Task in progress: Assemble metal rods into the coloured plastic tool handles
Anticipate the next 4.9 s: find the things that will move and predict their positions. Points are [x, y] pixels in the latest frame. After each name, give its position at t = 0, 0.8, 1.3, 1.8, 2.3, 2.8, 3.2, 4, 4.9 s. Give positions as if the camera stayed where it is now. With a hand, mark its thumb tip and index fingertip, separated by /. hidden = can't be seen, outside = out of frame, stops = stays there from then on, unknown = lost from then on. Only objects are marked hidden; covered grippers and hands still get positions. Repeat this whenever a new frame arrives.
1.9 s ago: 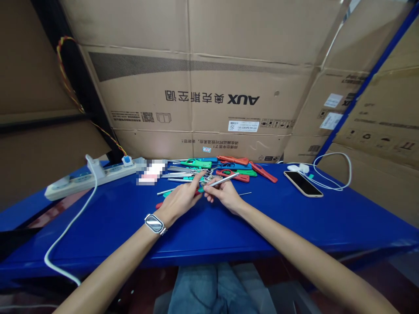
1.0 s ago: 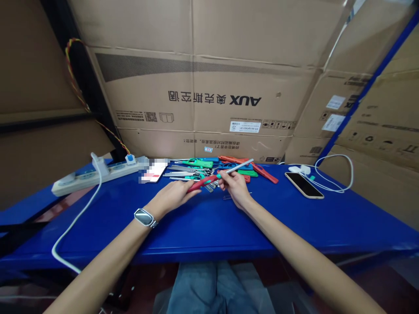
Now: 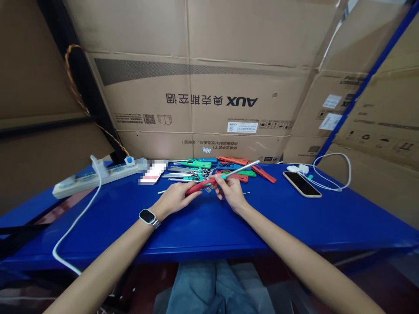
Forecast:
red utility lighter with metal rod and green trigger: [215, 180] [192, 181] [191, 207] [197, 206] [184, 208] stops
small screwdriver with clear purple handle: [245, 194] [245, 194] [245, 194] [224, 191] [193, 172] [191, 177] [207, 172] [210, 175] [205, 176]
left hand: [201, 192]/[196, 193] [175, 189]/[181, 194] [200, 193]/[195, 200] [209, 212]/[203, 205] [187, 178]/[184, 185] [185, 179]/[183, 187] [193, 184]/[193, 185] [199, 189]/[199, 189] [198, 192]/[202, 187]
right hand: [215, 175]/[211, 181] [202, 194]/[199, 186] [198, 207]/[199, 199] [225, 195]/[224, 194] [191, 170]/[196, 169] [192, 178]/[195, 179] [208, 167]/[211, 170] [211, 169]/[214, 171] [207, 172]/[212, 175]

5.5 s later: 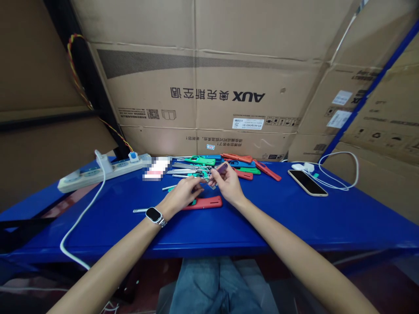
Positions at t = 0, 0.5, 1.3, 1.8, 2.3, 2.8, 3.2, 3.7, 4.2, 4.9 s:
red utility lighter with metal rod and green trigger: [193, 204] [205, 201] [201, 198] [202, 198] [192, 200] [192, 200] [192, 200] [192, 200] [192, 200] [210, 203]
small screwdriver with clear purple handle: [217, 174] [226, 172] [220, 174] [218, 173] [216, 174] [216, 168] [219, 169] [218, 169] [219, 170] [225, 175]
left hand: [202, 189]/[207, 184] [215, 198]/[212, 188] [215, 200]/[213, 197] [215, 200]/[213, 198] [212, 185]/[212, 184] [224, 164]/[218, 168] [221, 165]/[222, 164] [219, 165]/[223, 164] [219, 166]/[222, 166] [221, 193]/[217, 188]
right hand: [211, 170]/[216, 173] [220, 165]/[224, 171] [212, 170]/[218, 175] [209, 172]/[215, 177] [208, 174]/[213, 181] [211, 174]/[212, 177] [212, 174]/[220, 175] [214, 173]/[216, 173] [215, 172]/[213, 174] [219, 178]/[223, 168]

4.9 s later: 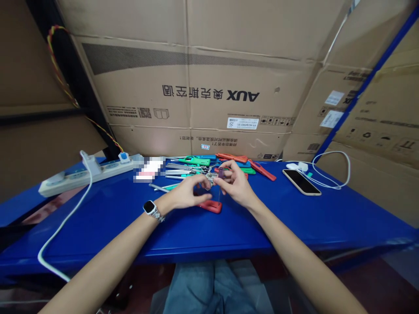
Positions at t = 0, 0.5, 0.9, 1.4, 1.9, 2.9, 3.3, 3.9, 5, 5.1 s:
red utility lighter with metal rod and green trigger: [203, 205] [195, 201] [194, 199] [194, 199] [195, 198] [193, 198] [193, 199] [183, 202] [196, 155] [197, 154]
small screwdriver with clear purple handle: [219, 175] [214, 178] [209, 176] [209, 177] [210, 176] [209, 176] [210, 176] [228, 201] [206, 232] [206, 232]
left hand: [215, 195]/[211, 189] [212, 203]/[207, 202] [209, 198]/[200, 199] [210, 199]/[200, 200] [209, 198]/[200, 199] [209, 199]/[200, 200] [210, 199]/[200, 200] [193, 206]/[192, 200] [187, 164]/[192, 155] [187, 163]/[192, 154]
right hand: [213, 179]/[217, 169] [212, 169]/[208, 168] [202, 162]/[209, 163] [202, 163]/[214, 164] [201, 163]/[215, 166] [207, 165]/[204, 168] [203, 165]/[214, 168] [211, 186]/[217, 191] [203, 157]/[203, 153] [203, 157]/[202, 150]

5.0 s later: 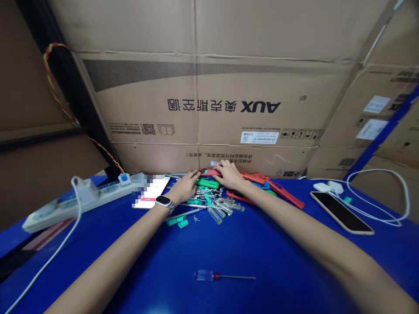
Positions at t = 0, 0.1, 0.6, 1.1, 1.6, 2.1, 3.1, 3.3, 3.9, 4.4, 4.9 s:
small screwdriver with clear purple handle: [218, 277] [218, 277] [213, 266] [220, 237] stops
red plastic handle half-shell: [240, 196] [240, 196] [240, 196] [240, 196] [242, 194] [200, 244] [202, 268] [201, 262] [205, 250] stops
red plastic handle half-shell: hidden hidden hidden hidden [258, 209] [200, 308] outside [187, 290] [221, 265] [223, 270] [223, 270]
metal rod with wired igniter assembly: hidden hidden hidden hidden hidden hidden hidden hidden hidden [181, 198] [205, 199]
left hand: [195, 184]/[201, 173] [196, 182]/[201, 172] [198, 203]/[201, 200] [219, 226]/[220, 221] [235, 198]/[239, 186] [198, 254]/[199, 236] [181, 222]/[185, 223] [179, 222]/[181, 226] [184, 228]/[187, 230] [199, 207]/[200, 206] [205, 200]/[210, 194]
right hand: [214, 175]/[214, 169] [214, 176]/[213, 166] [213, 277]/[216, 267] [237, 214]/[234, 211] [246, 200]/[244, 192] [207, 255]/[200, 239] [211, 247]/[215, 238] [211, 280]/[216, 265] [223, 225]/[226, 219] [228, 209]/[227, 208] [220, 209]/[223, 201]

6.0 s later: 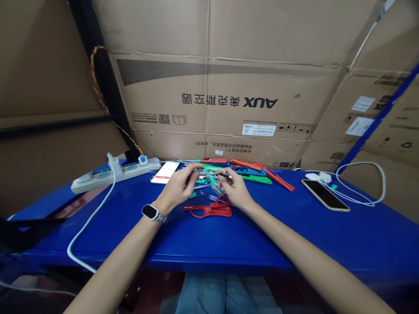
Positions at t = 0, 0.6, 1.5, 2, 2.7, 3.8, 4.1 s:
metal rod with wired igniter assembly: [202, 175] [198, 187] [159, 210] stops
left hand: [198, 174]/[204, 166] [196, 190]/[201, 187] [208, 209]/[209, 208] [205, 209]/[210, 211] [205, 205]/[211, 207] [206, 211]/[213, 209] [207, 212]/[202, 213]
right hand: [217, 177]/[214, 176] [216, 197]/[220, 192] [209, 203]/[208, 198] [211, 203]/[209, 203] [221, 202]/[215, 199] [222, 210]/[214, 213] [221, 209]/[214, 212]

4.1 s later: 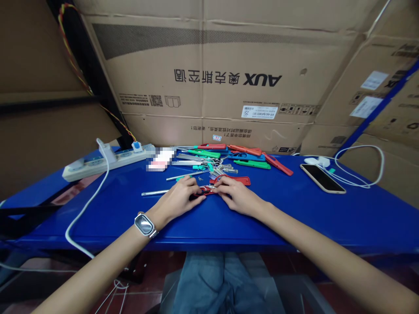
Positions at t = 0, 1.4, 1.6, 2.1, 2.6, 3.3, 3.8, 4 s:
red plastic handle half-shell: [208, 191] [215, 191] [215, 191] [214, 191] [213, 192] [218, 193] stops
metal rod with wired igniter assembly: [156, 193] [159, 192] [160, 193] [163, 192] stops
left hand: [205, 196]/[201, 197] [211, 187]/[209, 184] [213, 185]/[211, 186] [215, 198]/[214, 188] [216, 198]/[214, 189] [213, 198]/[218, 192] [214, 199]/[217, 195] [213, 199]/[215, 197]
right hand: [219, 193]/[212, 196] [218, 182]/[214, 179] [219, 183]/[215, 182] [221, 189]/[216, 188] [223, 192]/[220, 192] [223, 191]/[220, 191] [224, 192]/[222, 194] [224, 192]/[222, 194]

